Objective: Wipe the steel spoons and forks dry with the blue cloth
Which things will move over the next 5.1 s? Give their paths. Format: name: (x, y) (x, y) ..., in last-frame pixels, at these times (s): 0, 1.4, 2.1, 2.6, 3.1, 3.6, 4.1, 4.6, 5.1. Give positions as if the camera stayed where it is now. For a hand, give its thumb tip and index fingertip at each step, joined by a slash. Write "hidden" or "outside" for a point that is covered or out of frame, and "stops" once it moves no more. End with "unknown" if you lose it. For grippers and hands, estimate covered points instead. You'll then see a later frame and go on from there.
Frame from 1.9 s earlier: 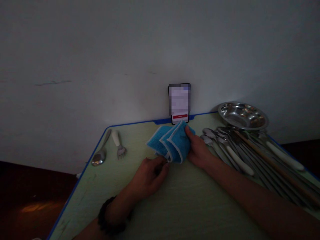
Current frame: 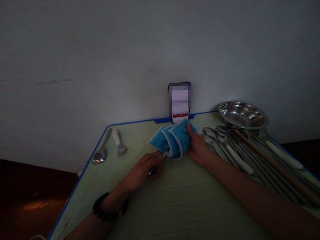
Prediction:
blue cloth: (174, 139) hidden (173, 157) (173, 155) (173, 152) (175, 147) (177, 144) (173, 154) (178, 150)
round-bowled steel spoon: (165, 155) (168, 161) (169, 178) (166, 177) (168, 173) (165, 168) (165, 166) (166, 177) (172, 176)
left hand: (163, 157)/(159, 171) (162, 178)/(166, 184) (170, 187)/(170, 198) (168, 184)/(168, 193) (167, 180)/(168, 190) (162, 173)/(166, 181) (161, 173)/(164, 182) (167, 185)/(163, 199) (170, 194)/(170, 203)

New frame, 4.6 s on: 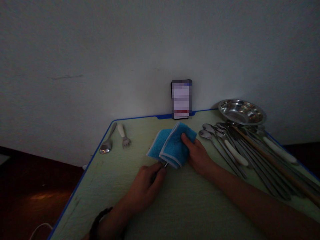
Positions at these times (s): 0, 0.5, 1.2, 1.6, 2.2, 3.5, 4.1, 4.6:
blue cloth: (173, 145) (178, 142) (175, 149) (181, 149) (173, 157) (182, 163) (180, 163) (179, 164)
round-bowled steel spoon: (166, 165) (172, 164) (179, 139) (181, 128) (170, 129) (173, 132) (176, 130) (178, 131)
left hand: (167, 171)/(163, 183) (169, 178)/(169, 186) (163, 166)/(164, 184) (166, 118)/(166, 131) (162, 115)/(162, 123) (169, 126)/(176, 115) (166, 108)/(175, 106) (170, 107)/(187, 115)
right hand: (183, 135)/(177, 134) (187, 132)/(181, 134) (179, 139)/(175, 141) (181, 136)/(179, 140) (175, 140)/(177, 150) (179, 141)/(176, 148) (176, 143)/(175, 151) (177, 141)/(177, 152)

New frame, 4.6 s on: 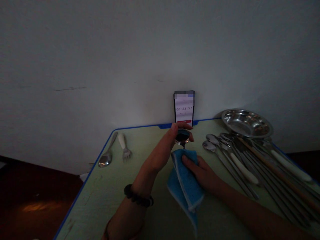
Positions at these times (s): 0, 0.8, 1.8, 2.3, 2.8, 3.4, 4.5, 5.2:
round-bowled steel spoon: (183, 147) (172, 146) (177, 149) (168, 146) (167, 145) (173, 146) (177, 149) (178, 151)
left hand: (176, 123)/(193, 131) (153, 115)/(165, 120) (167, 120)/(177, 130) (153, 115)/(161, 124) (153, 118)/(156, 119) (169, 137)/(171, 136) (177, 150)/(180, 147) (178, 153)/(183, 151)

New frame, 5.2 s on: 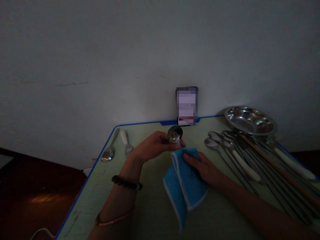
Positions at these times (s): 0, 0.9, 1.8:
round-bowled steel spoon: (179, 147) (178, 145) (173, 138)
left hand: (180, 148)/(185, 147) (175, 138)/(179, 139) (167, 124)/(171, 125)

